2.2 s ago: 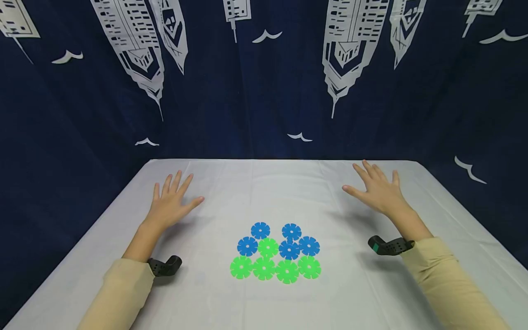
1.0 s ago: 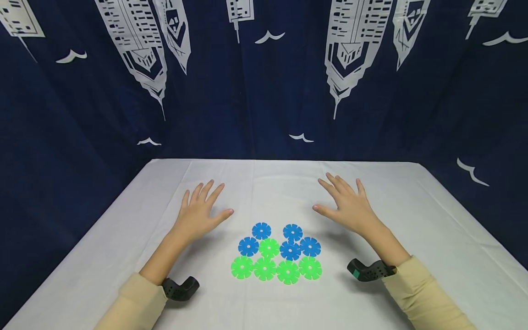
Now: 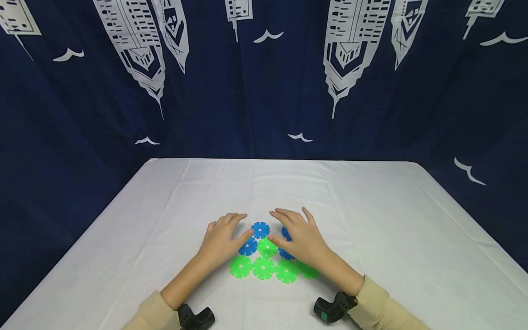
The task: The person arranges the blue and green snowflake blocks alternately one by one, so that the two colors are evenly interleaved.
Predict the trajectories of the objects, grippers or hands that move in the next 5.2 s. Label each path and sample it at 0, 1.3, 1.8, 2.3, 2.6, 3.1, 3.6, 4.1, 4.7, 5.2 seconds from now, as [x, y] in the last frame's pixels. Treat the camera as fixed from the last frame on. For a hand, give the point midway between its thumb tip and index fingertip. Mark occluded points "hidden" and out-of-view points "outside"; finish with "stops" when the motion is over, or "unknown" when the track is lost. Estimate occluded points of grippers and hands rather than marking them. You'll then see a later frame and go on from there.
blue snowflake block: [248, 246] [248, 246] [245, 244] [247, 245] [247, 245] [217, 216] stops
left hand: [255, 223] [255, 246] [254, 244] [254, 242] [252, 237] [221, 212] [210, 211] [214, 214] stops
right hand: [275, 225] [270, 245] stops

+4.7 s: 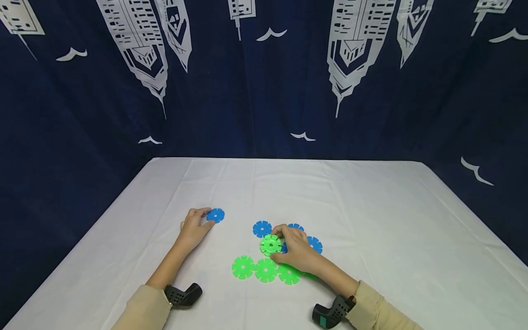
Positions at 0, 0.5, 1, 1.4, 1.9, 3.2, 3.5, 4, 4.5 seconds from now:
green snowflake block: [271, 245] [270, 245] [271, 244] [274, 238] [267, 233] [237, 215] stops
right hand: [277, 245] [276, 244] [275, 240] [277, 238] [269, 234] [241, 215] stops

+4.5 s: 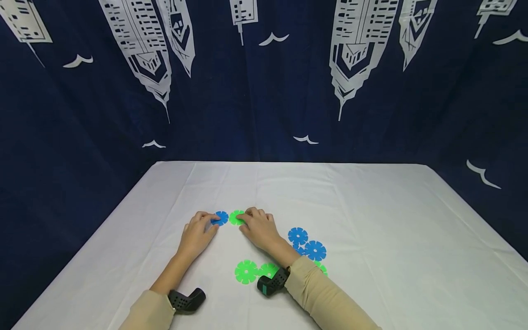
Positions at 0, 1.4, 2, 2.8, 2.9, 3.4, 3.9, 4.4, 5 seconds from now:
blue snowflake block: [264, 233] [264, 233] [264, 233] [266, 232] [265, 233] [265, 232] [267, 230] [266, 227] [260, 218]
right hand: [243, 221] [256, 219] [277, 228] [273, 238] [273, 238] [273, 237] [273, 235] [273, 232] [266, 221]

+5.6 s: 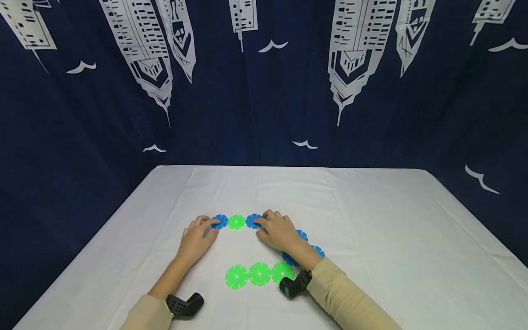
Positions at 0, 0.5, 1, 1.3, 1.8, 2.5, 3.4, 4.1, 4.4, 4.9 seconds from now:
green snowflake block: [259, 274] [259, 274] [259, 274] [259, 274] [259, 274] [257, 274] [259, 274] [258, 265] [259, 255] [269, 239]
right hand: [261, 226] [261, 225] [269, 228] [268, 244] [266, 269] [259, 272] [265, 279] [263, 272] [264, 263] [274, 247]

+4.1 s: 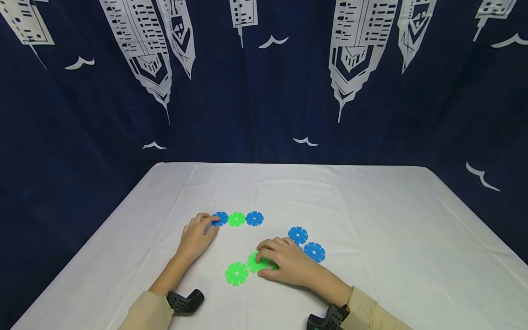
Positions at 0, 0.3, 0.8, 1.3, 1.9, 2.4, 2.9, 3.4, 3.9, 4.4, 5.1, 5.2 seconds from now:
green snowflake block: [258, 262] [259, 252] [269, 237] [276, 226] [274, 218] stops
right hand: [263, 269] [264, 260] [275, 245] [279, 233] [277, 226] [276, 226] [276, 226] [276, 224] [286, 227] [296, 240] [303, 235] [302, 236]

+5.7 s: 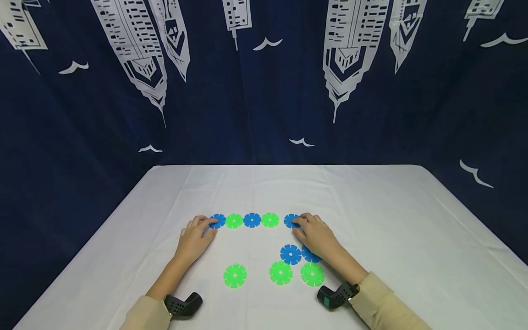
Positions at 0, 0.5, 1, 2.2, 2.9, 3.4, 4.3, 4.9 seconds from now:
right hand: [299, 225] [295, 224] [294, 224] [279, 231] [260, 254] [237, 277] [239, 274] [240, 270]

